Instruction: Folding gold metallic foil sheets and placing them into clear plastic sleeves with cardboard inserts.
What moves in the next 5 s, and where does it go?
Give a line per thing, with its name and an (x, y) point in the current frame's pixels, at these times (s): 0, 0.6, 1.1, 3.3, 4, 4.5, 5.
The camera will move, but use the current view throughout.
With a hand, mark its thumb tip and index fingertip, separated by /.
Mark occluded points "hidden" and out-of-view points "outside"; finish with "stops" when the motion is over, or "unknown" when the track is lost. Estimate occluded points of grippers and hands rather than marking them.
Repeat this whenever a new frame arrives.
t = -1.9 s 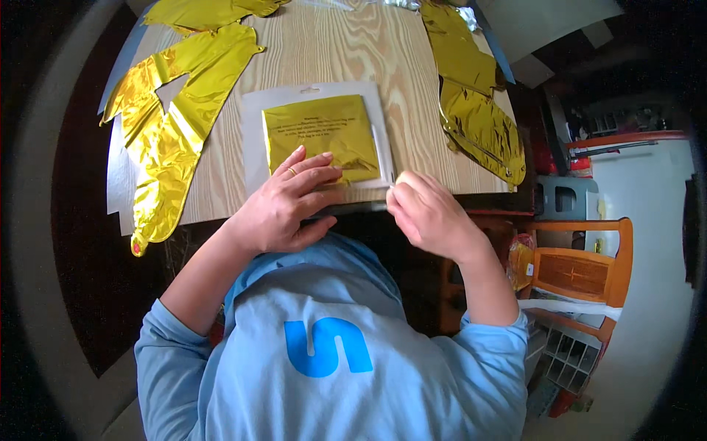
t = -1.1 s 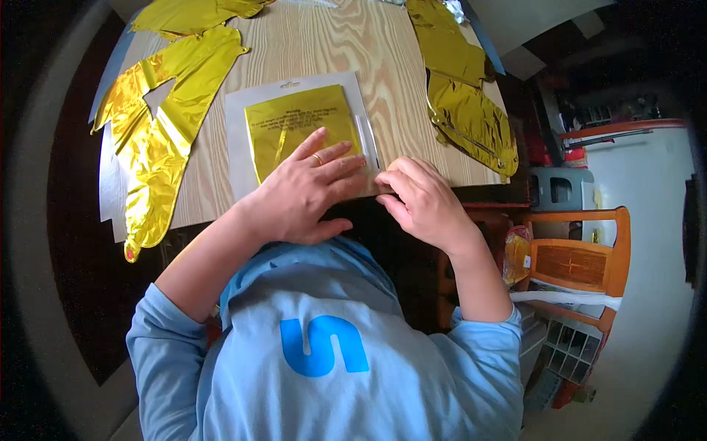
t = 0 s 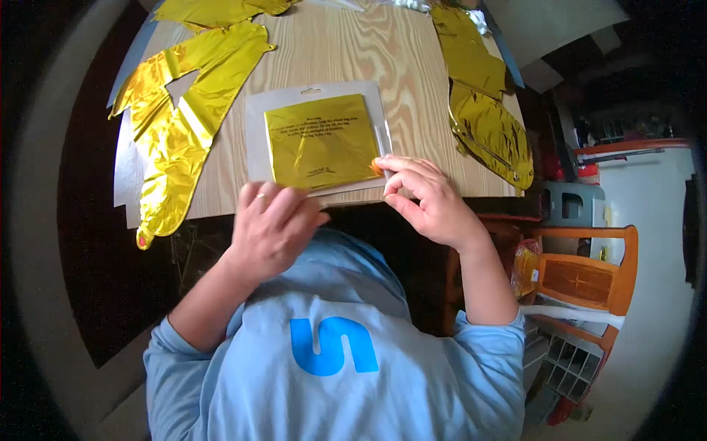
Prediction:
clear sleeve with cardboard insert and folded gold foil: (319, 141) (317, 139) (317, 139) (336, 163) (367, 128) (419, 140) (508, 220)
left hand: (312, 221)/(310, 209) (194, 274)/(200, 278) (197, 254)/(202, 254) (255, 152)/(221, 75) (290, 141)/(283, 98) (336, 143)/(343, 84) (298, 181)/(308, 140)
right hand: (389, 198)/(396, 193) (394, 206)/(391, 197) (394, 213)/(393, 198) (441, 177)/(434, 139) (451, 137)/(432, 112) (456, 98)/(452, 94) (554, 211)/(551, 202)

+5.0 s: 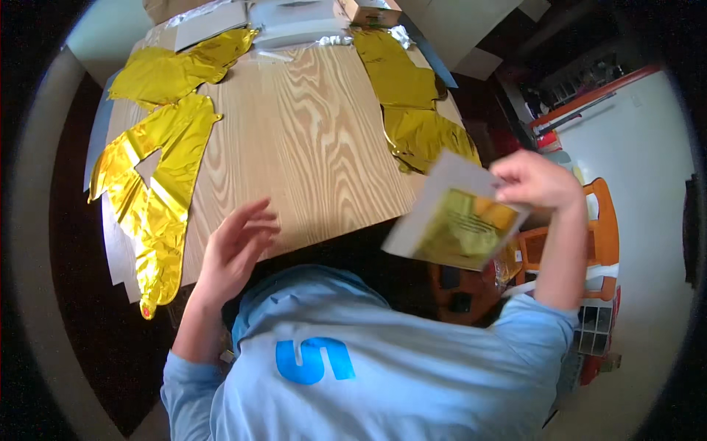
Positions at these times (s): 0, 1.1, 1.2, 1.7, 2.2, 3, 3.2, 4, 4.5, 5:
gold foil balloon with triangular hole: (164, 193) (163, 193) (162, 193) (162, 195) (151, 197) (142, 190) (153, 160) (151, 145) (152, 140) (132, 143)
left hand: (265, 236)/(265, 199) (169, 300)/(161, 284) (167, 308)/(162, 292) (157, 298)/(151, 295) (147, 270)/(147, 261) (106, 229)/(98, 222) (165, 194)/(142, 156) (147, 156)/(145, 154) (161, 145)/(149, 144) (125, 146)/(125, 152)
right hand: (500, 197)/(496, 188) (465, 183)/(467, 183) (459, 182)/(462, 182) (394, 252)/(393, 245) (172, 282)/(158, 270) (190, 184)/(193, 166) (199, 185)/(198, 162) (197, 149)/(209, 116) (183, 154)/(188, 125) (186, 166)/(183, 126)

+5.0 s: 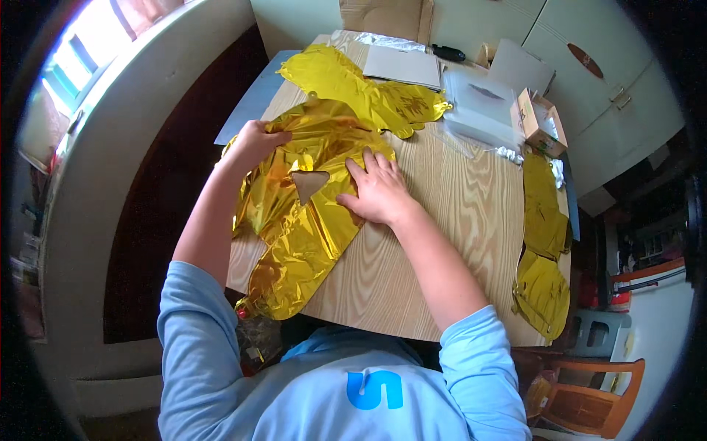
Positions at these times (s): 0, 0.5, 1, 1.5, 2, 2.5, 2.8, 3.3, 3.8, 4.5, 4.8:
gold foil balloon with triangular hole: (298, 143) (269, 135) (244, 138) (196, 123) (262, 128) (404, 228) (418, 241) (342, 208) stops
gold foil number balloon: (544, 248) (544, 248) (544, 248) (544, 248) (544, 248) (544, 248) (544, 248) (529, 239) (539, 240) (649, 375) (602, 272)
left hand: (286, 137)/(281, 139) (250, 126)/(245, 133) (217, 127)/(215, 136) (149, 118)/(150, 122) (286, 181)/(283, 169) (422, 399)/(452, 363) (399, 268)/(415, 229) (439, 257)/(445, 218) (520, 213)/(524, 203) (527, 249)/(531, 205) (504, 221)/(501, 192)

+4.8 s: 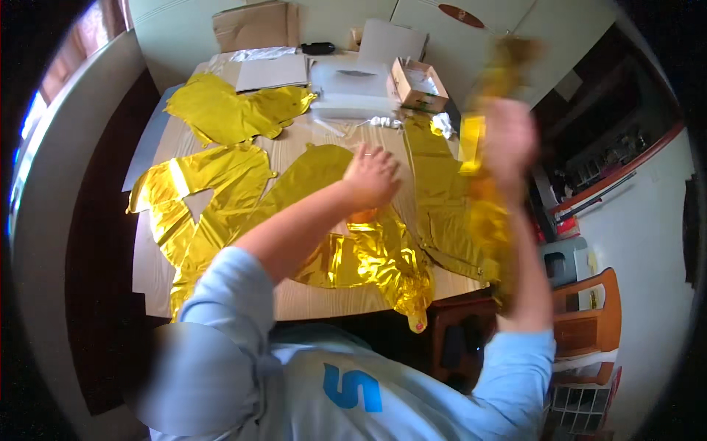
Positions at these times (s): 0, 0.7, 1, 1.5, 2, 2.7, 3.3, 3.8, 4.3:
gold foil number balloon: (488, 187) (318, 234) (319, 227) (310, 225) stops
gold foil number balloon: (232, 112) (232, 112) (232, 112) (245, 98) (244, 101) (246, 98) (251, 92) (177, 53) (207, 22)
left hand: (403, 186)/(396, 161) (280, 145)/(279, 137) (284, 139)/(288, 136) (283, 116)/(282, 111) (283, 139)/(290, 133) (280, 123)/(279, 114) (266, 89)/(262, 88) (140, 23)/(137, 29) (195, 22)/(197, 17)
right hand: (480, 103)/(482, 112) (341, 175)/(347, 153) (343, 180)/(344, 157) (304, 130)/(299, 125) (304, 126)/(300, 127) (290, 135)/(293, 136) (274, 129)/(278, 107) (266, 140)/(279, 110) (270, 88)/(291, 46)

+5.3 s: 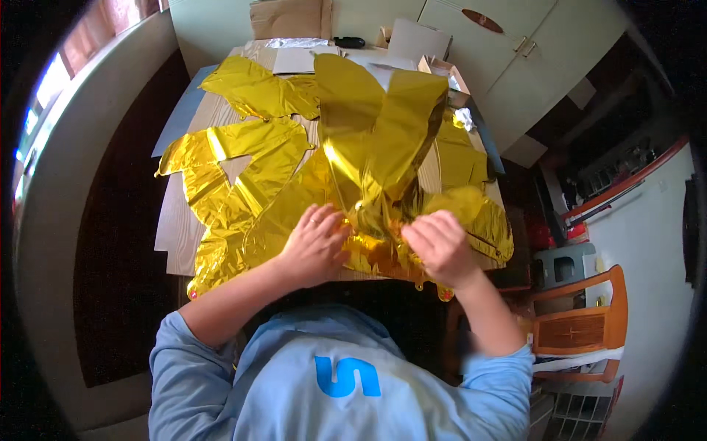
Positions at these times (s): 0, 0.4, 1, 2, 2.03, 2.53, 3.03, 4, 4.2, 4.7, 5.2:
gold foil number balloon: (376, 154) (370, 180) (506, 72) (492, 94) (488, 92) (457, 100) (370, 192) (370, 197) (371, 198) stops
left hand: (346, 254)/(351, 227) (336, 221)/(339, 207) (452, 103)/(444, 35) (414, 115)/(414, 109) (412, 118)/(412, 112) (373, 87)/(376, 81) (306, 144)/(322, 131) (335, 200)/(330, 172) stops
right hand: (411, 237)/(409, 228) (413, 247)/(407, 236) (532, 28)/(512, 17) (556, 43)/(546, 32) (556, 43)/(547, 33) (539, 127)/(538, 110) (398, 265)/(398, 257) (393, 270)/(392, 261) (394, 270)/(394, 262) (399, 271)/(398, 263) (404, 271)/(405, 269)

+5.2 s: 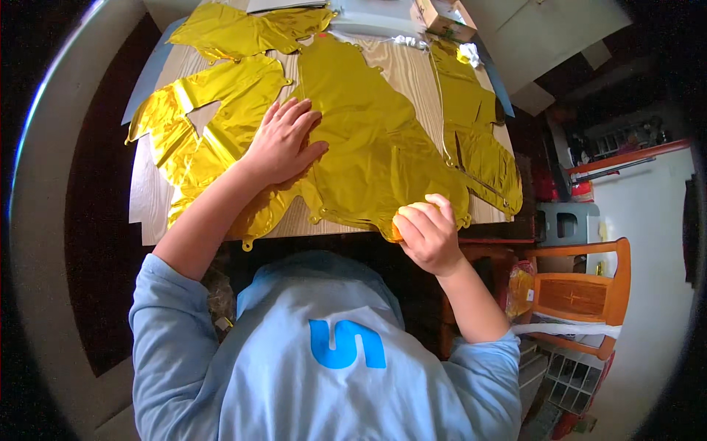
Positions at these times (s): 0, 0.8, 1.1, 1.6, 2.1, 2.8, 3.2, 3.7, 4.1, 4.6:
gold foil number balloon: (367, 138) (365, 138) (365, 137) (361, 131) (363, 135) (360, 137) (358, 139) (361, 143) (367, 154) (372, 155)
left hand: (320, 146)/(316, 112) (318, 148)/(316, 113) (319, 149)/(316, 114) (300, 146)/(298, 115) (299, 157)/(306, 121) (293, 148)/(296, 120) (307, 158)/(311, 133) (307, 171)/(313, 146) stops
right hand: (400, 223)/(401, 221) (396, 226)/(395, 221) (396, 227)/(394, 218) (410, 211)/(409, 199) (400, 220)/(395, 211) unknown

